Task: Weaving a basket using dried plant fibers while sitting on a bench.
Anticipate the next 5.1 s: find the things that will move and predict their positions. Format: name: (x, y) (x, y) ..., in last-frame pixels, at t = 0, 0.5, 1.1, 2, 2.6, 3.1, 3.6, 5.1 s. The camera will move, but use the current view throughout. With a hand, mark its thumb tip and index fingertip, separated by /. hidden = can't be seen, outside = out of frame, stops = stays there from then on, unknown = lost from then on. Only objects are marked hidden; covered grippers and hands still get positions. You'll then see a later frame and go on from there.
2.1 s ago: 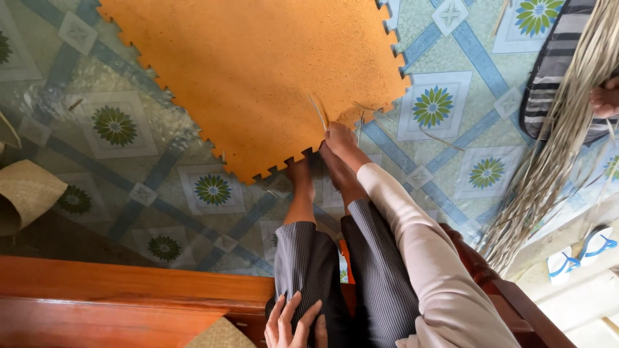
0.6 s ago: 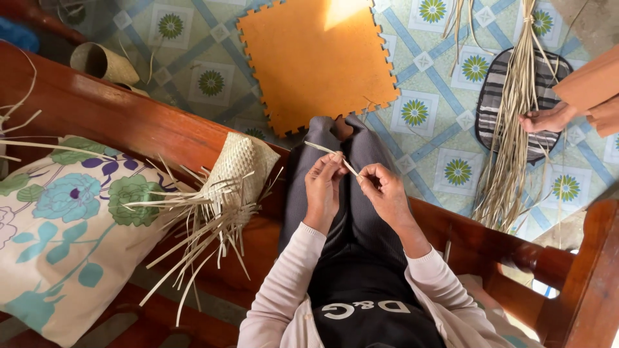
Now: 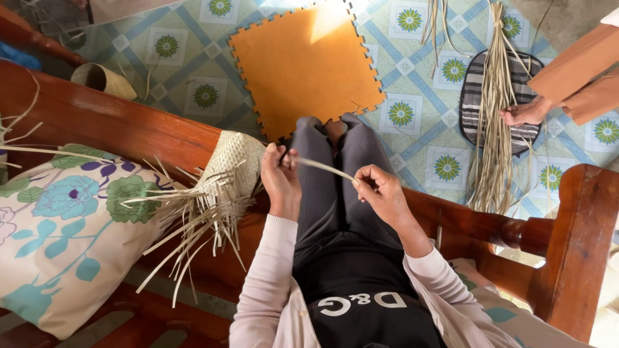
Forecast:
short dried fiber strip: (324, 167) (317, 171) (325, 180) (321, 168) (319, 167) (324, 173) (323, 162) (326, 185)
left hand: (273, 148)/(278, 149) (334, 170)/(333, 164) (346, 183)/(341, 169) (344, 178)/(336, 167) (329, 169)/(330, 169) (301, 156)/(301, 154) (346, 180)/(343, 178) (308, 158)/(310, 155)
right hand: (356, 182)/(355, 184) (353, 181)/(359, 166) (351, 185)/(352, 184) (350, 180)/(351, 180) (344, 182)/(346, 185) (344, 186)/(346, 189) (354, 179)/(350, 181) (337, 199)/(338, 203)

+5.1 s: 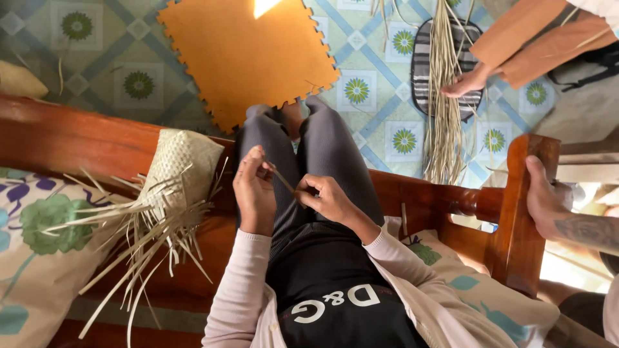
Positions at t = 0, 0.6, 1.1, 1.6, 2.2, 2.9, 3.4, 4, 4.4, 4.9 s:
partly woven basket: (180, 176) (180, 176) (180, 176) (180, 176) (180, 176) (180, 176) (180, 176) (180, 176) (178, 181) (182, 164)
short dried fiber strip: (282, 180) (327, 139) (336, 144) (341, 158) (328, 148) (320, 144) (312, 169) (278, 155) (269, 165) (278, 168)
left hand: (259, 153)/(260, 149) (321, 173)/(319, 174) (324, 177)/(323, 178) (330, 181)/(329, 185) (325, 171)/(324, 177) (312, 178)/(315, 180) (303, 191)/(306, 193) (230, 201)/(246, 203) (194, 219)/(189, 243) (187, 181)/(180, 186)
right hand: (296, 193)/(297, 197) (319, 164)/(320, 165) (326, 158)/(327, 162) (345, 142)/(346, 145) (323, 163)/(323, 164) (315, 159)/(312, 160) (318, 134)/(316, 133) (272, 166)/(266, 166) (276, 172)/(267, 176) (289, 170)/(284, 174)

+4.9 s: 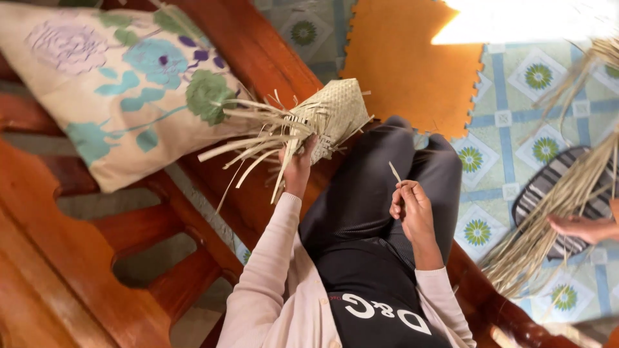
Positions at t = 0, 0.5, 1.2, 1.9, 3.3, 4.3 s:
partly woven basket: (324, 118) (434, 189) (446, 199) (439, 195) (434, 195) (418, 191)
short dried fiber strip: (398, 177) (566, 232) (504, 256) (454, 210) (481, 236) (519, 263)
left hand: (325, 134)/(312, 134) (393, 193)/(390, 186) (402, 226)/(395, 216) (394, 231)/(408, 220) (383, 222)/(395, 214) (375, 229)/(376, 211)
right hand: (406, 185)/(398, 185) (553, 236)/(544, 230) (535, 275)/(523, 273) (441, 223)/(449, 224) (479, 243)/(485, 247) (510, 260)/(522, 263)

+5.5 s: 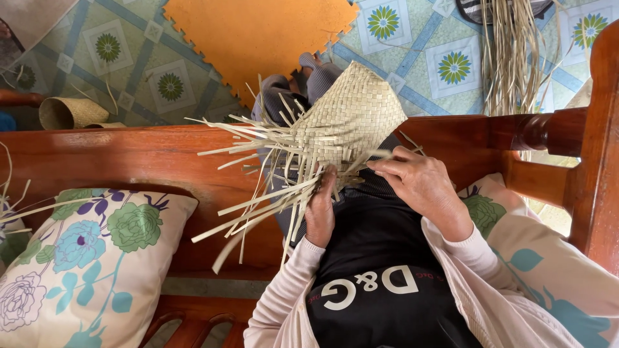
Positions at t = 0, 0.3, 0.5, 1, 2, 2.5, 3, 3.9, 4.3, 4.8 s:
short dried fiber strip: (366, 158) (356, 166) (355, 167) (354, 169) (353, 169) (377, 165) (415, 143) (383, 170) stops
left hand: (332, 184)/(336, 168) (328, 177)/(330, 164) (334, 177)/(335, 166) (350, 181)/(329, 162) (349, 184)/(341, 164) (343, 183)/(333, 174) (345, 175)/(336, 169) (336, 185)/(334, 177) (241, 226)/(244, 228) (326, 172)/(327, 171)
right hand: (380, 171)/(372, 170) (371, 166)/(363, 162) (370, 168)/(362, 162) (365, 171)/(357, 165) (363, 170)/(358, 164) (364, 172)/(360, 165) (410, 130)/(412, 126) (362, 159)/(358, 155) (341, 167)/(339, 161) (343, 168)/(341, 163)

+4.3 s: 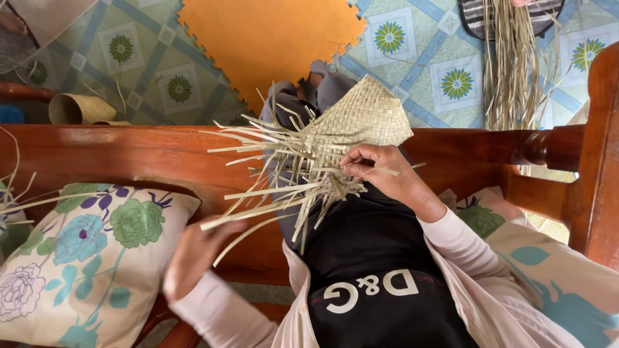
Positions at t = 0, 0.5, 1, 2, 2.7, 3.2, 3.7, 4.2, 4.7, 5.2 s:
short dried fiber strip: (381, 171) (384, 173) (391, 168) (389, 175) (386, 198) (382, 199) (381, 202) (382, 201) stops
left hand: (242, 222)/(245, 225) (328, 173)/(329, 171) (295, 170)/(295, 172) (338, 163)/(337, 172) (350, 178)/(356, 178) (349, 169)/(344, 161) (350, 160)/(350, 167) (329, 146)/(331, 158) (250, 130)/(258, 128) (346, 166)/(343, 173)
right hand: (343, 169)/(341, 163) (345, 170)/(344, 165) (354, 166)/(357, 158) (357, 171)/(355, 169) (362, 168)/(357, 186) (351, 175)/(355, 179) (348, 175)/(351, 180) (352, 174)/(353, 182) stops

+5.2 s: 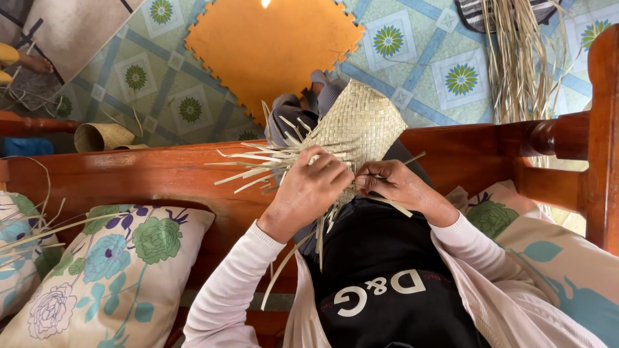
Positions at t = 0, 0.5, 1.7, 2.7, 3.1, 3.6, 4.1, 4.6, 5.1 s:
short dried fiber strip: (391, 203) (392, 184) (377, 187) (383, 189) (385, 187) (388, 185) stops
left hand: (348, 173)/(346, 180) (320, 181)/(323, 180) (321, 191)/(323, 189) (324, 184)/(326, 182) (327, 183)/(329, 181) (327, 182)/(330, 180) (328, 185)/(331, 185) (332, 187)/(335, 184) (334, 187)/(335, 183)
right hand: (357, 179)/(359, 189) (359, 179)/(364, 172) (354, 185)/(359, 179) stops

